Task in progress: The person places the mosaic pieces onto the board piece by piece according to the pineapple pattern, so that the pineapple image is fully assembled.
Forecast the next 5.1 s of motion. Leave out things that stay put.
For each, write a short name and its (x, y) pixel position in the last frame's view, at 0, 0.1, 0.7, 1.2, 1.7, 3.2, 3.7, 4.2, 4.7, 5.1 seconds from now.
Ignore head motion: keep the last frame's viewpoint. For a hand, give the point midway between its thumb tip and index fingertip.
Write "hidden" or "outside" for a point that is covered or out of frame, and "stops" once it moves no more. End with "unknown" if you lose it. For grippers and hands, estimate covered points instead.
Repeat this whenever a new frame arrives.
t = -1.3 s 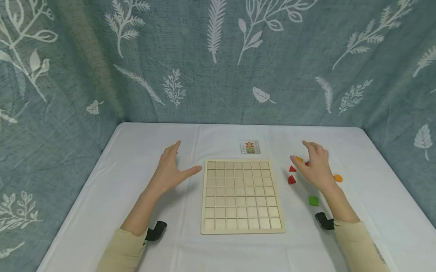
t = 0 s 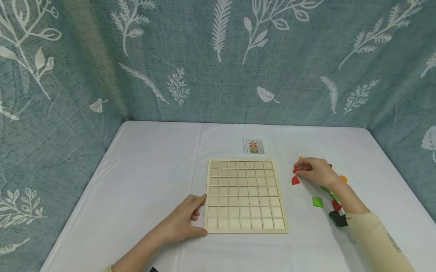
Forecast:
red triangle tile: (296, 170) (295, 170) (246, 171) (241, 173) stops
orange square tile: (301, 159) (301, 159) (301, 159) (301, 159) (301, 159) (303, 160) (302, 160) (266, 172) (246, 181) (244, 181)
right hand: (284, 169) (284, 167) (237, 170) (232, 172) (232, 172) (294, 161) (293, 161) (259, 171) (240, 179) (237, 180)

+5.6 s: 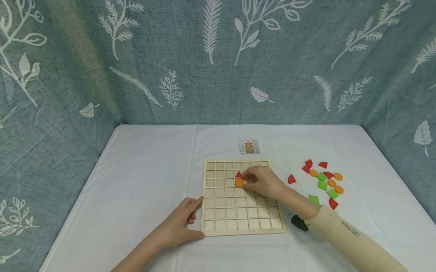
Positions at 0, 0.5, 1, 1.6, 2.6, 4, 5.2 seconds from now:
red quarter-circle tile: (309, 162) (309, 162) (309, 163) (309, 163) (307, 159) (251, 179) (248, 182)
right hand: (233, 182) (237, 181) (281, 164) (298, 163) (294, 160) (239, 180) (238, 181)

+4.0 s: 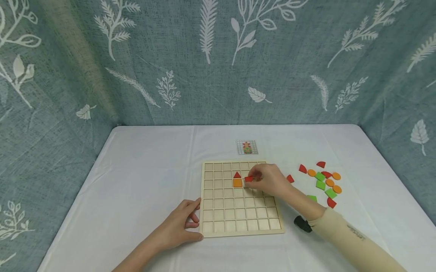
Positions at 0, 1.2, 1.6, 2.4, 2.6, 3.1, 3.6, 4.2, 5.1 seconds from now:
right hand: (237, 180) (236, 181) (238, 180) (240, 179) (242, 176) (269, 165) (291, 165) (283, 176) (279, 176)

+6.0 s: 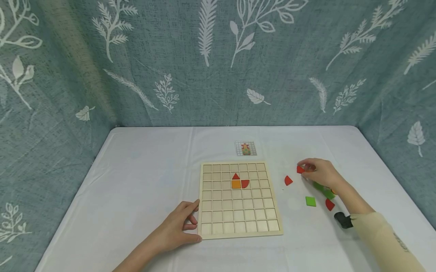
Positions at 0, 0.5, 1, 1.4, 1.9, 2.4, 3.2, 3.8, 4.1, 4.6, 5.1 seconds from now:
red quarter-circle tile: (300, 170) (297, 169) (295, 170) (294, 173) (292, 175) (289, 172) (287, 170) (260, 172) (246, 176) (229, 183) (227, 184)
right hand: (289, 169) (288, 170) (285, 168) (285, 171) (285, 174) (280, 171) (277, 170) (252, 174) (238, 178) (221, 185) (219, 185)

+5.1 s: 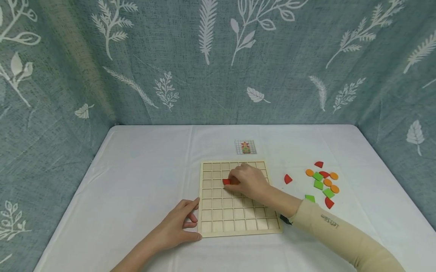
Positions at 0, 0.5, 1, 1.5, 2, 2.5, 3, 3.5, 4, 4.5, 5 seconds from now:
orange circle tile: (309, 173) (309, 173) (309, 173) (309, 173) (309, 173) (310, 174) (300, 170) (268, 176) (245, 186) (238, 191) (236, 192)
right hand: (219, 184) (219, 185) (219, 188) (241, 175) (289, 168) (297, 174) (288, 170) (259, 176) (236, 187) (228, 191) (228, 191)

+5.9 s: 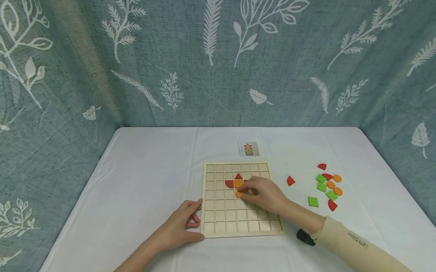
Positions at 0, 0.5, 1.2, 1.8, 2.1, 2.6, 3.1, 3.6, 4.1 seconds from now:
red quarter-circle tile: (322, 166) (322, 166) (322, 166) (322, 166) (322, 166) (322, 166) (321, 165) (313, 164) (298, 168)
right hand: (230, 193) (241, 182) (284, 175) (303, 174) (307, 169) (310, 166) (309, 167) (301, 166) (285, 168)

